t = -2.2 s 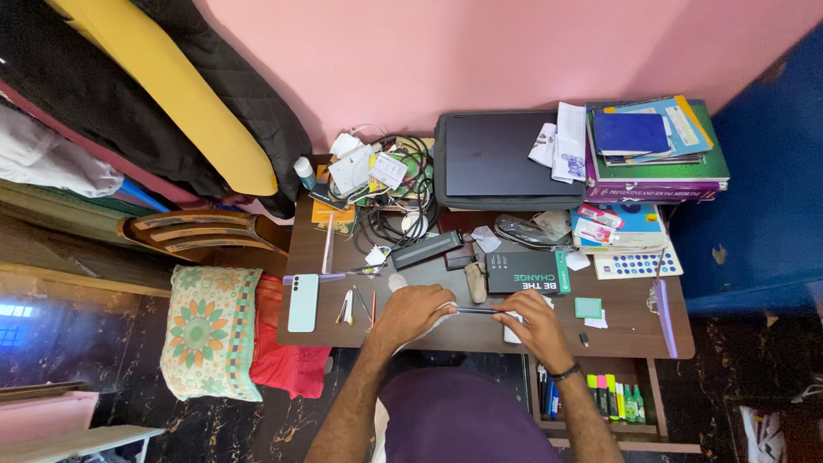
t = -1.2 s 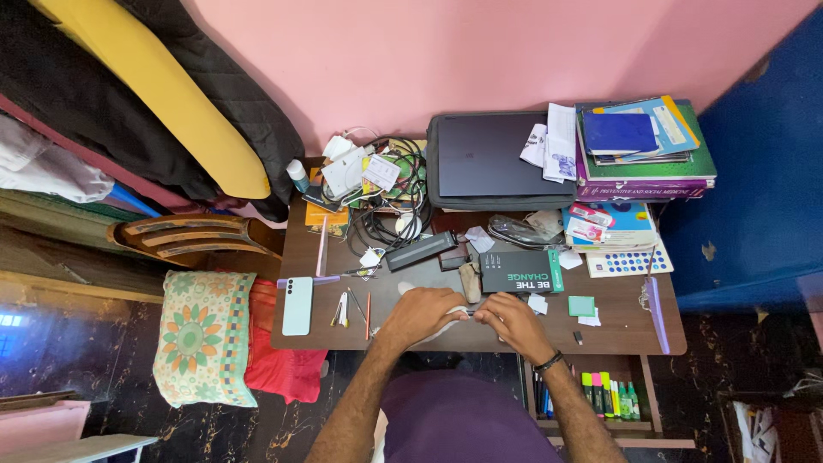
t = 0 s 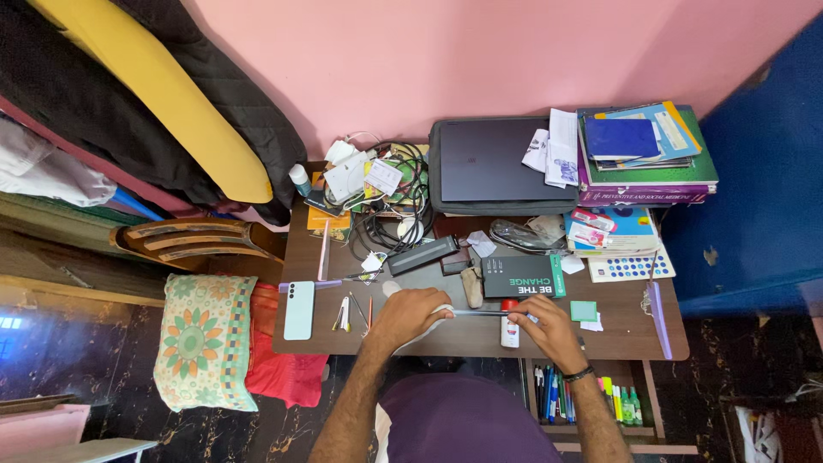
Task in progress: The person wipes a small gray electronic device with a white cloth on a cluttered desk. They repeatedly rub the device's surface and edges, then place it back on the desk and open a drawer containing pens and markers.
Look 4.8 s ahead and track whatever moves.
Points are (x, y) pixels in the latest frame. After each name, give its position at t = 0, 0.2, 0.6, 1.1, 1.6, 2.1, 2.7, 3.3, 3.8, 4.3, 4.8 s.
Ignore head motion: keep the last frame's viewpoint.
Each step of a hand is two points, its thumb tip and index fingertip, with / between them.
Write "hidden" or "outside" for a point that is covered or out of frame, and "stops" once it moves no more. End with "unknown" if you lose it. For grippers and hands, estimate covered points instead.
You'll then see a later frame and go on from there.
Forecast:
white cloth: (433, 322) (439, 320) (443, 323) (456, 319) (450, 325) (438, 328) (434, 329) (450, 330) (435, 329) stops
slim dark gray pen: (489, 313) (488, 314) (476, 316) (472, 319) (469, 321) (478, 322) (490, 320) (469, 326) (478, 321) (490, 319) (478, 319)
left hand: (453, 315)/(445, 308) (456, 317)/(446, 310) (462, 320)/(453, 312) (468, 323)/(458, 314) (467, 326)/(458, 317) (459, 325)/(451, 316) (455, 322)/(447, 316) (467, 330)/(456, 321) (457, 323)/(449, 317) stops
right hand: (510, 317)/(512, 313) (503, 319)/(506, 314) (490, 323)/(493, 319) (469, 326)/(475, 318) (471, 329)/(471, 322) (497, 329)/(497, 322) (510, 327)/(510, 319) (471, 331)/(472, 326) (497, 325)/(497, 321) (510, 324)/(508, 315) (493, 326)/(493, 317)

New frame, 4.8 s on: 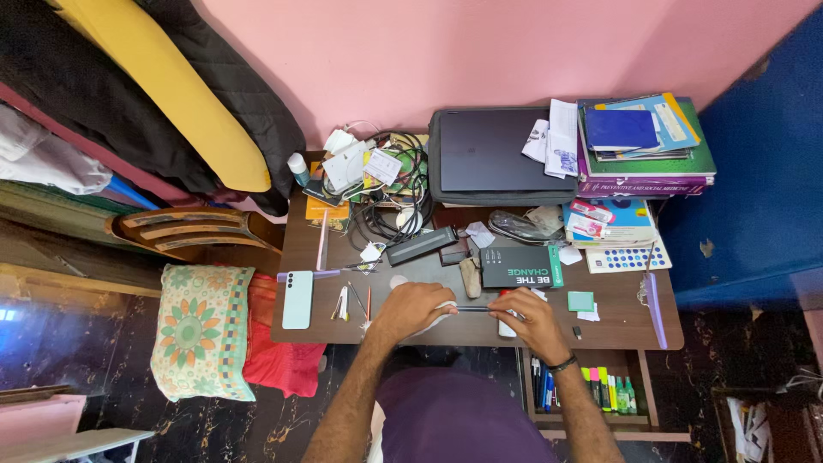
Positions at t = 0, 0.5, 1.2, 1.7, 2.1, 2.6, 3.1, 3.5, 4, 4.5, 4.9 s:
right hand: (493, 315)/(492, 306) (472, 318)/(474, 317) (507, 317)/(508, 313) (507, 316)/(507, 308) (482, 319)/(484, 310) (485, 313)/(489, 322) (512, 315)/(514, 314) (510, 320)/(510, 310) (484, 320)/(485, 312) (472, 321)/(477, 322) (502, 314)/(504, 319)

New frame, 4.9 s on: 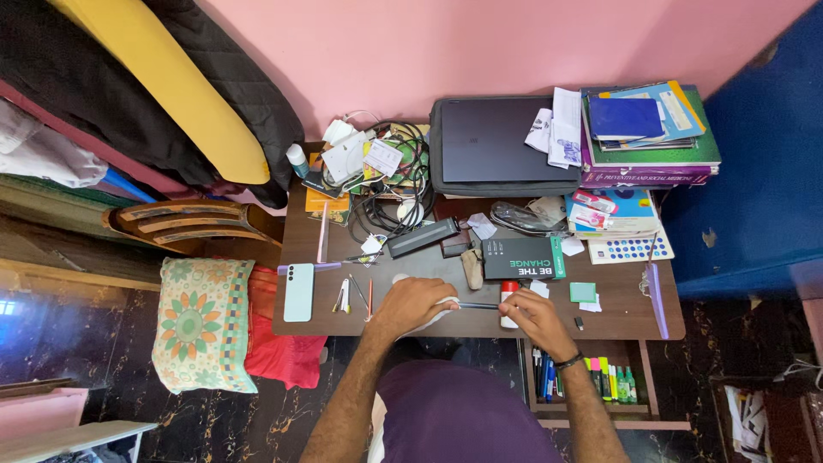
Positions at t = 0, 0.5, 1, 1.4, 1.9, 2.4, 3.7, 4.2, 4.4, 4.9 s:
white cloth: (438, 311) (431, 309) (436, 303) (455, 297) (441, 301) (438, 298) (445, 318) (440, 323) (445, 325) (466, 331)
slim dark gray pen: (482, 305) (489, 300) (478, 296) (476, 294) (484, 294) (492, 291) (478, 309) (494, 307) (485, 315) (484, 328)
left hand: (459, 308)/(450, 301) (451, 302)/(443, 297) (456, 297)/(447, 292) (470, 299)/(459, 289) (462, 296)/(454, 288) (458, 293)/(451, 287) (464, 315)/(455, 307) (460, 315)/(451, 309) (464, 321)/(454, 312) (479, 331)/(469, 322)
right hand: (504, 306)/(506, 312) (511, 309)/(512, 300) (494, 298)/(499, 300) (475, 302)/(478, 296) (498, 300)/(502, 297) (515, 297)/(520, 292) (491, 311)/(497, 310) (515, 311)/(518, 302) (504, 319)/(509, 317) (484, 334)/(490, 327)

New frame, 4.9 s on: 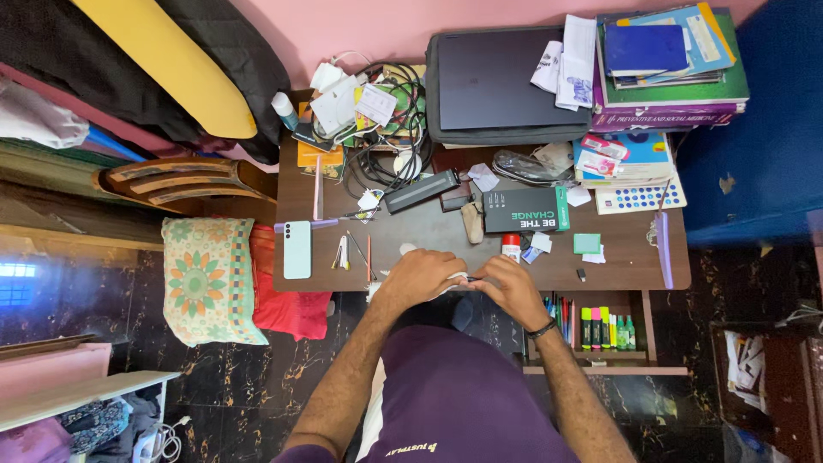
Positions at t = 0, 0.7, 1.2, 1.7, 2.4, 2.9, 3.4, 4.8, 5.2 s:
white cloth: (453, 283) (390, 266) (388, 256) (365, 251) (376, 247) (351, 249) (368, 240) (373, 246) (357, 244)
slim dark gray pen: (472, 279) (444, 262) (412, 252) (418, 246) (403, 244) (409, 238) (405, 234) (401, 241) (414, 235)
left hand: (465, 283)/(456, 274) (406, 265)/(400, 258) (399, 257)/(394, 247) (380, 249)/(377, 241) (391, 247)/(387, 238) (370, 242)/(370, 235) (385, 238)/(382, 230) (390, 245)/(386, 236) (374, 238)/(371, 231)
right hand: (472, 285)/(478, 277) (462, 264)/(466, 263) (411, 259)/(416, 251) (436, 251)/(442, 246) (404, 248)/(408, 245) (423, 244)/(427, 235) (414, 241)/(420, 234) (402, 245)/(406, 242) (430, 242)/(432, 233)

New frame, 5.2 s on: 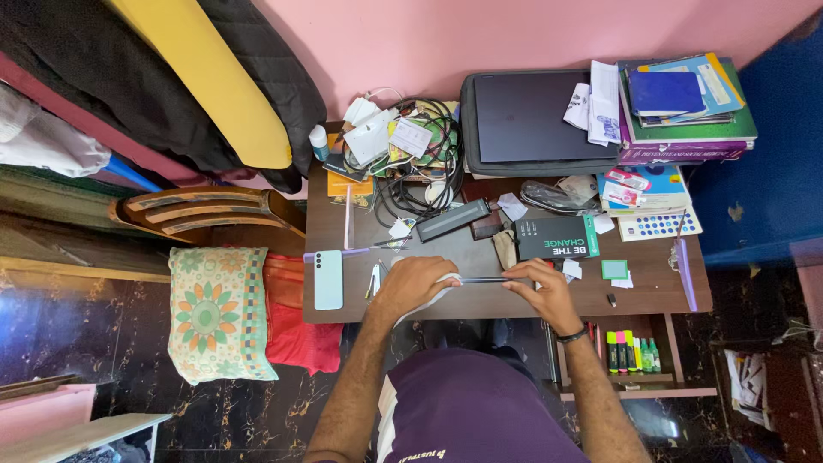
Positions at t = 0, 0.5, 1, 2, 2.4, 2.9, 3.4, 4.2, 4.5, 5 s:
white cloth: (440, 289) (441, 289) (458, 294) (442, 288) (447, 285) (460, 283) (451, 291) (436, 289) (437, 289) (443, 291)
left hand: (460, 284)/(452, 276) (460, 286)/(453, 279) (477, 293)/(467, 285) (462, 284)/(455, 278) (465, 282)/(457, 276) (477, 285)/(468, 277) (472, 289)/(464, 280) (458, 283)/(449, 275) (458, 284)/(451, 275) (465, 288)/(456, 280)
right hand: (506, 286)/(507, 277) (514, 284)/(515, 277) (485, 293)/(488, 290) (524, 280)/(527, 276) (506, 285)/(509, 276) (487, 286)/(492, 282) (484, 291)/(490, 286) (512, 286)/(514, 271) (513, 284)/(513, 277) (499, 285)/(500, 276)

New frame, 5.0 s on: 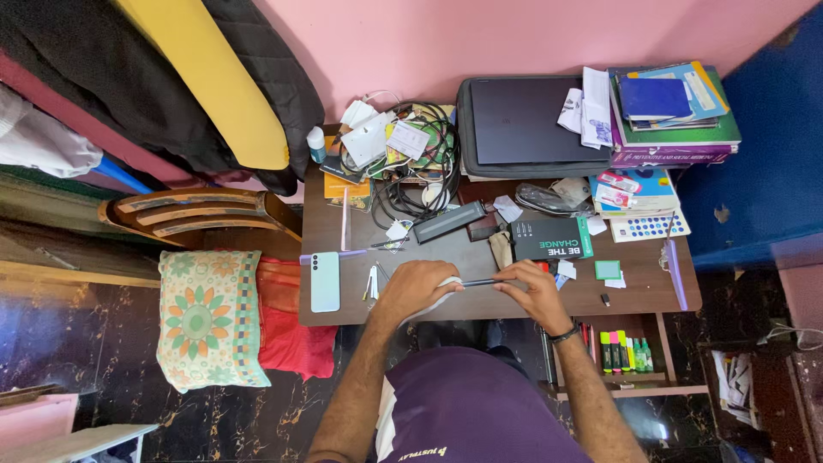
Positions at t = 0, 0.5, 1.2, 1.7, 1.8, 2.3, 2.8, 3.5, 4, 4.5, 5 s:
white cloth: (441, 292) (454, 294) (431, 290) (444, 292) (451, 289) (460, 270) (457, 267) (476, 287) (457, 273) (472, 286) (460, 290)
slim dark gray pen: (481, 282) (477, 289) (515, 261) (516, 264) (514, 265) (496, 269) (505, 270) (489, 262) (509, 244) (479, 267) (468, 272)
left hand: (462, 289)/(453, 281) (474, 291)/(465, 282) (451, 281)/(445, 275) (456, 272)/(453, 268) (452, 265)/(451, 259) (442, 258)/(440, 237) (438, 259)/(449, 247) (466, 286)/(472, 280) (441, 266)/(451, 256) (444, 276)/(463, 258) (460, 286)/(460, 269)
right hand: (496, 286)/(496, 277) (479, 291)/(481, 290) (545, 264)/(547, 257) (527, 271)/(514, 261) (523, 272)/(513, 259) (500, 284)/(502, 268) (501, 281)/(499, 268) (493, 270)/(496, 251) (516, 263)/(514, 242) (488, 274)/(486, 265) (478, 282)/(479, 275)

